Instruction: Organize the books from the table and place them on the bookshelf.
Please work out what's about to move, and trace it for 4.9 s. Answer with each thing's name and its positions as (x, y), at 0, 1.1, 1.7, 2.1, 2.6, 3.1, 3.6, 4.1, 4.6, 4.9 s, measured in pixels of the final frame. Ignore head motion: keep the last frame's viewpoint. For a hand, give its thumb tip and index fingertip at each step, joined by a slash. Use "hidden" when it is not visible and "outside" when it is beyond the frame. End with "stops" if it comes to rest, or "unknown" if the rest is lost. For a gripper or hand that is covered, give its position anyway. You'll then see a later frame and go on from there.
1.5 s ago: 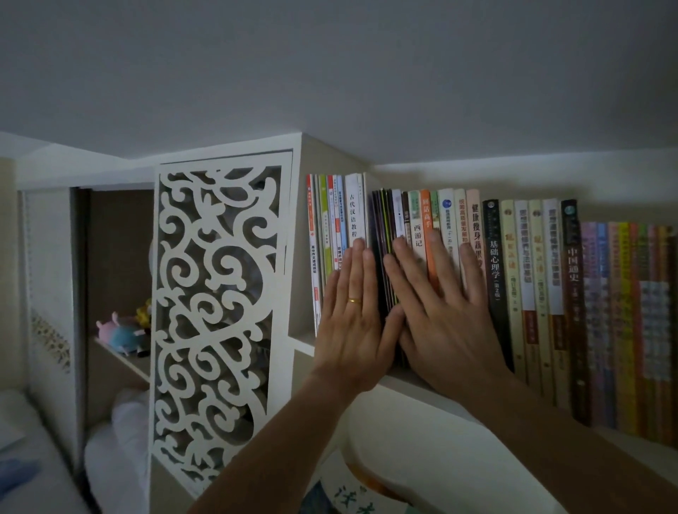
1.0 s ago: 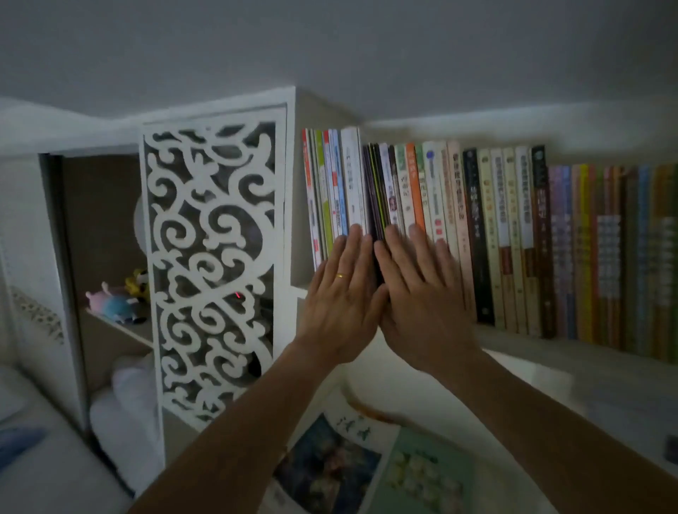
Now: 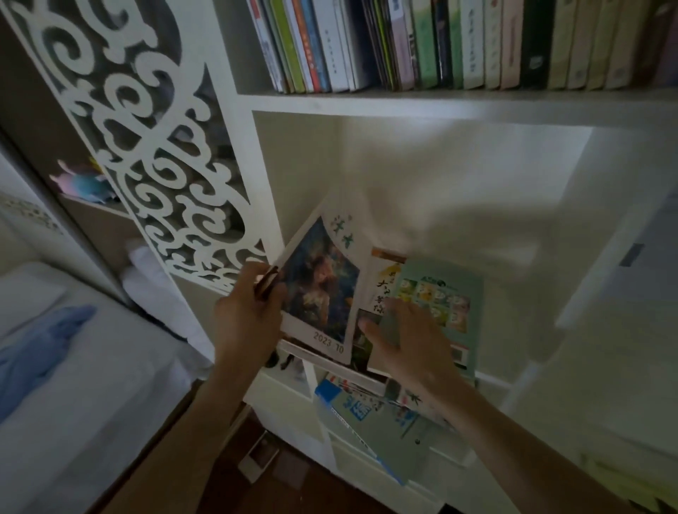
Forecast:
Duzhe magazine with blue picture cover: (321, 281) (430, 327) (424, 327) (469, 332) outside hidden hidden hidden hidden hidden
white book with yellow lamp and dark photo cover: (362, 329) (343, 313) (272, 286) (366, 315) outside outside outside outside outside outside
left hand: (280, 283)/(273, 275) (313, 325)/(314, 331) (194, 322)/(198, 305) (290, 352)/(296, 337) outside outside outside outside outside outside/(650, 149)
right hand: (361, 316)/(380, 302) (481, 340)/(482, 332) (478, 333)/(473, 317) (469, 354)/(466, 327) outside outside outside outside outside outside

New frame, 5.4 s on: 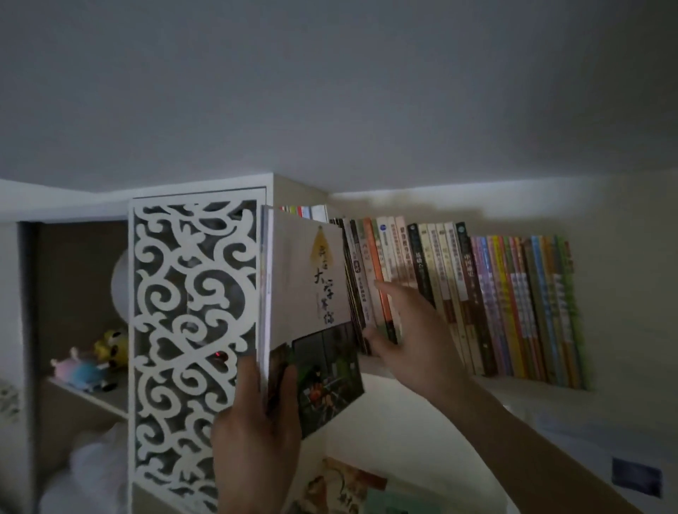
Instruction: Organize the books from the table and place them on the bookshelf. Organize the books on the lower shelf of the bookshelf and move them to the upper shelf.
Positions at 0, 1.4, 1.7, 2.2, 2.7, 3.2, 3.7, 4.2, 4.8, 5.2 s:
white book with yellow lamp and dark photo cover: (309, 318) (298, 289) (314, 279) (302, 282) (284, 303) (285, 321) (323, 288) (335, 261) (341, 271) (338, 269)
left hand: (298, 373)/(273, 376) (284, 328)/(265, 331) (299, 320)/(284, 327) (269, 309)/(262, 307) (250, 326)/(239, 326) (253, 336)/(241, 337) (303, 294)/(294, 293) (334, 285)/(321, 275) (365, 264)/(334, 232) (360, 289)/(338, 252)
right hand: (362, 327)/(370, 280) (350, 295)/(358, 278) (358, 310)/(363, 274) (359, 309)/(366, 277) (356, 311)/(356, 238) (359, 313)/(356, 243) (354, 312)/(356, 238) (357, 310)/(355, 241) (362, 297)/(372, 246) (357, 302)/(367, 252)

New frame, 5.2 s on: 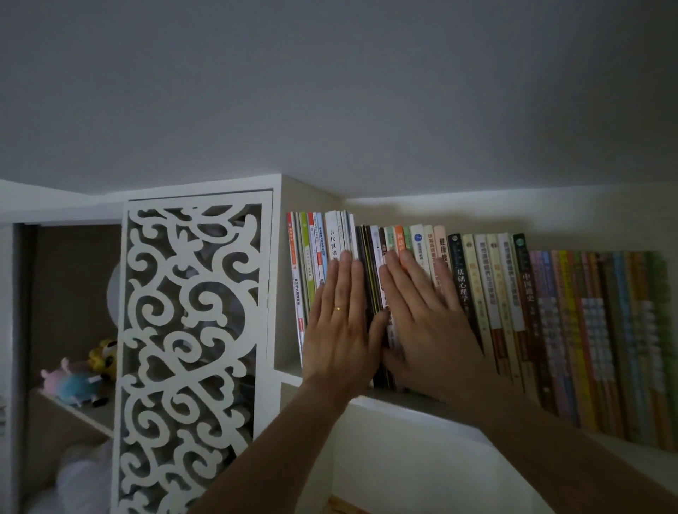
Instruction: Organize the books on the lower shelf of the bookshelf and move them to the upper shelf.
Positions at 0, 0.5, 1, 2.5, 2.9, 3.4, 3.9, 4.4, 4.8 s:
mint green book: hidden outside outside (436, 484) (432, 500) (545, 424) outside outside outside
left hand: (380, 311)/(354, 266) (368, 396)/(360, 345) outside outside outside outside outside outside outside/(677, 241)
right hand: (377, 328)/(389, 267) (365, 423)/(375, 364) outside outside outside outside outside outside outside

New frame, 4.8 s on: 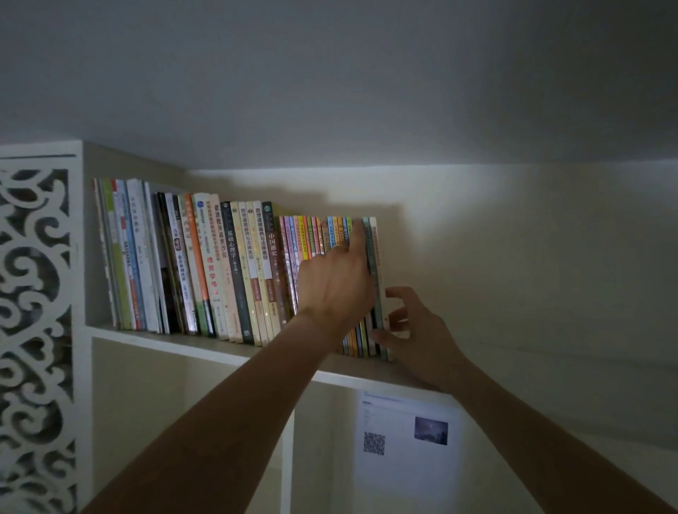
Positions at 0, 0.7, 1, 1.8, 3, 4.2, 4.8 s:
cream book with brown title and red circles: (381, 286) (374, 288) (380, 344) (371, 324) hidden hidden hidden
white book with red lettering: (362, 265) (345, 266) (352, 258) (377, 297) hidden hidden hidden
orange archer picture book: (173, 495) (173, 495) (173, 495) (173, 495) (173, 495) outside outside
left hand: (365, 257)/(357, 208) (343, 248)/(321, 201) (342, 212)/(314, 134) (371, 289)/(373, 234) (126, 485)/(138, 462) outside outside
right hand: (371, 329)/(383, 289) (376, 327)/(376, 288) (374, 329)/(367, 297) (381, 342)/(378, 299) outside/(178, 487) outside outside

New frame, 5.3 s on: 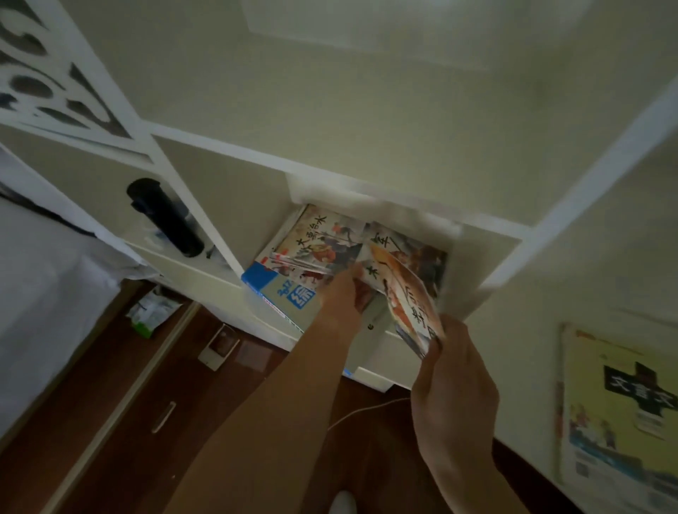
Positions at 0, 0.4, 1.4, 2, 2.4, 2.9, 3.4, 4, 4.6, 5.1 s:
orange archer picture book: (408, 302) (399, 287) (368, 291) (341, 259) (316, 318) (549, 419) outside outside (675, 445) outside
Mulan picture book: (373, 267) (353, 263) (304, 296) (324, 307) hidden hidden hidden hidden hidden hidden
Da Yu flood picture book: (321, 242) (317, 242) (309, 247) (317, 312) hidden hidden hidden hidden hidden hidden
left hand: (368, 272)/(364, 275) (355, 267)/(328, 260) (292, 255)/(310, 266) (317, 270)/(306, 260) (284, 350)/(279, 311) (530, 459)/(527, 420) outside outside outside outside
right hand: (429, 349)/(433, 324) (403, 325)/(413, 297) (384, 284)/(387, 270) (351, 270)/(345, 260) (332, 336)/(336, 309) (606, 481)/(622, 448) outside outside outside outside

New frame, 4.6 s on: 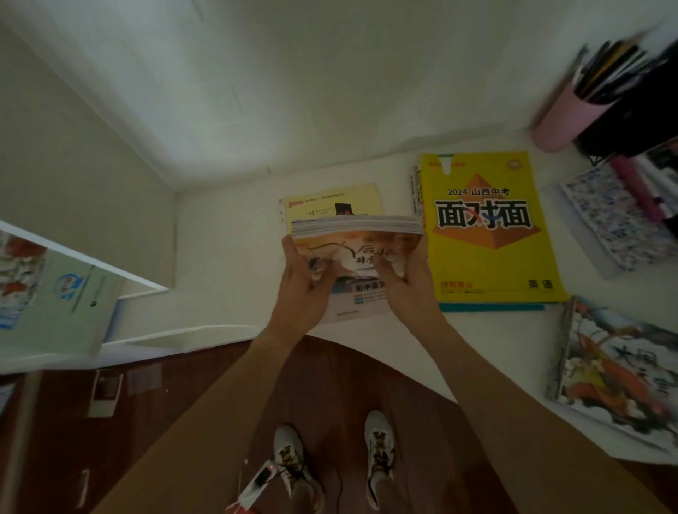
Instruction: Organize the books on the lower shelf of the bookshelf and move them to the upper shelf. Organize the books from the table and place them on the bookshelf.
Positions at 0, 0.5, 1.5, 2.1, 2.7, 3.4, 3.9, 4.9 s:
orange archer picture book: (358, 252) (596, 320) (627, 369) hidden hidden hidden hidden hidden
white and red mouse wedding picture book: (19, 270) (19, 270) (19, 270) (19, 270) (22, 265) (69, 257) (174, 352) (623, 367)
pale green textbook with blue band: (55, 309) (55, 309) (55, 309) (55, 309) (55, 309) (58, 288) outside outside
left hand: (333, 265)/(314, 238) (557, 313)/(531, 277) (610, 353)/(600, 354) (121, 334)/(130, 326) outside outside (103, 403)/(90, 367) (595, 357)/(565, 330)
right hand: (378, 256)/(397, 225) (628, 333)/(658, 326) (652, 380)/outside (158, 332)/(156, 315) outside (46, 300)/(18, 273) (180, 361)/(186, 324) outside

